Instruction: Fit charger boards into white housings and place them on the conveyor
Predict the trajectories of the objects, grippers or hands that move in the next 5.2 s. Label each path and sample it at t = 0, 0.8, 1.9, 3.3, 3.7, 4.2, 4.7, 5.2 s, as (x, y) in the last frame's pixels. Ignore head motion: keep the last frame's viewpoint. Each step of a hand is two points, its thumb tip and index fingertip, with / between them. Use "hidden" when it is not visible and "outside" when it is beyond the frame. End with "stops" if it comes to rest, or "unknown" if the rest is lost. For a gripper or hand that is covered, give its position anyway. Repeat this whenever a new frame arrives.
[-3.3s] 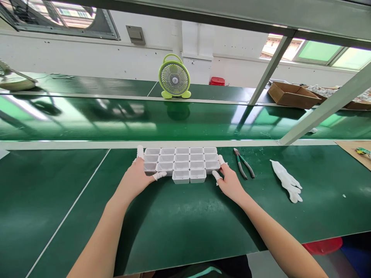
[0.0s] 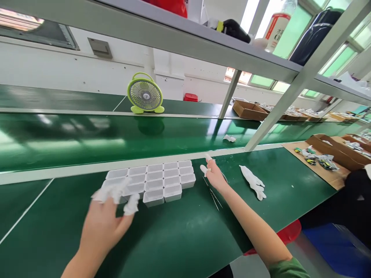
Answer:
white charger housing: (154, 198) (154, 198) (156, 199) (174, 215) (172, 230) stops
charger board with white plug: (230, 138) (214, 135) (186, 170) hidden (184, 213) (179, 215) (179, 215) (176, 219)
left hand: (131, 198)/(128, 176) (153, 212)/(157, 209) (155, 206)/(146, 198) (166, 229)/(168, 199) (168, 237)/(169, 203) stops
right hand: (201, 165)/(205, 153) (215, 139)/(217, 136) (206, 166)/(207, 167) unknown

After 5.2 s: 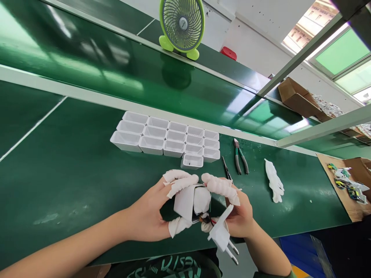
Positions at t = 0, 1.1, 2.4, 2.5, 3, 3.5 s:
white charger housing: (187, 203) (190, 193) (186, 190) (186, 190) (187, 189) (189, 186)
charger board with white plug: (206, 207) (190, 194) (182, 189) (182, 189) (185, 189) (185, 185)
left hand: (186, 212)/(196, 180) (183, 214)/(187, 196) (172, 190)/(164, 196) (170, 189)/(163, 196) (172, 191)/(169, 200) (173, 186)/(175, 187)
right hand: (200, 227)/(210, 184) (187, 200)/(186, 178) (187, 198)/(190, 181) (188, 198)/(190, 181) (188, 198)/(189, 177) (191, 195)/(194, 177)

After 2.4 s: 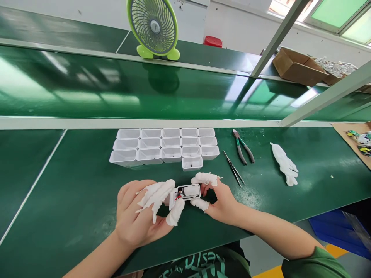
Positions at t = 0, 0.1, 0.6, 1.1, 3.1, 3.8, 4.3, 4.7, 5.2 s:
left hand: (174, 195)/(166, 204) (172, 195)/(165, 204) (173, 197)/(171, 206) (174, 191)/(175, 193) (151, 173)/(159, 166) (190, 205)/(182, 173) (178, 203)/(177, 176) (178, 204)/(177, 177) (180, 205)/(176, 182)
right hand: (193, 200)/(193, 182) (194, 199)/(192, 183) (195, 199)/(190, 179) (197, 196)/(193, 179) (198, 197)/(191, 193) (196, 198)/(193, 191) (194, 200)/(190, 188) (195, 200)/(188, 187) (200, 197)/(193, 185)

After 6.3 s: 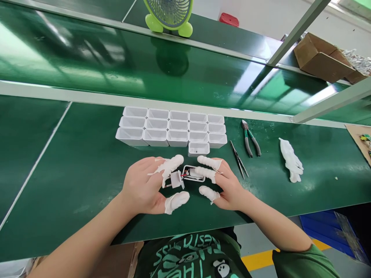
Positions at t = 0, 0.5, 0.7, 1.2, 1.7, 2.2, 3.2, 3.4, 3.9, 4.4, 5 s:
white charger housing: (194, 174) (194, 174) (194, 174) (194, 173) (196, 179) (204, 188) (205, 196) (203, 197) (245, 108) (252, 103) (231, 94)
charger board with white plug: (188, 175) (188, 175) (189, 175) (189, 175) (196, 162) (212, 156) (213, 159) (215, 161) (251, 94) (243, 93) (227, 84)
right hand: (202, 187)/(195, 171) (202, 184)/(194, 174) (209, 182)/(199, 172) (201, 186)/(196, 168) (206, 185)/(208, 172) (218, 186)/(202, 176) (212, 194)/(200, 175) (210, 195)/(199, 177) (247, 114)/(250, 112) (247, 103)/(247, 95) (218, 159)/(211, 152)

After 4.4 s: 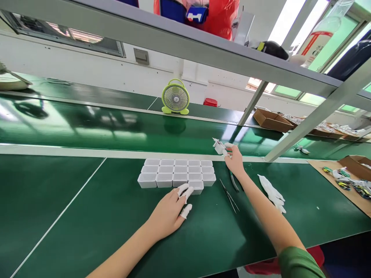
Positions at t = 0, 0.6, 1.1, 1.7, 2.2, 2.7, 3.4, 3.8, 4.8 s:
white charger housing: (226, 151) (119, 144) stops
charger board with white plug: (220, 146) (116, 139) stops
white charger housing: (209, 179) (209, 179) (209, 183) (196, 199) (196, 197) stops
white charger housing: (180, 179) (180, 179) (180, 179) (180, 180) (178, 187) (195, 215) (198, 207) stops
white charger housing: (164, 180) (164, 180) (164, 180) (164, 180) (164, 180) (164, 180) (164, 180) (166, 180) (176, 194)
left hand: (186, 204)/(193, 189) (186, 203)/(192, 184) (181, 197)/(186, 180) (174, 193)/(179, 182) (169, 194)/(178, 185) (178, 218)/(190, 215) (187, 219)/(194, 220) (170, 186)/(169, 176) (180, 196)/(180, 185)
right hand: (223, 152)/(223, 147) (210, 194)/(203, 188) (220, 188)/(211, 190) (209, 203)/(200, 205) (208, 202)/(201, 209) (215, 190)/(210, 179) (211, 189)/(205, 182) stops

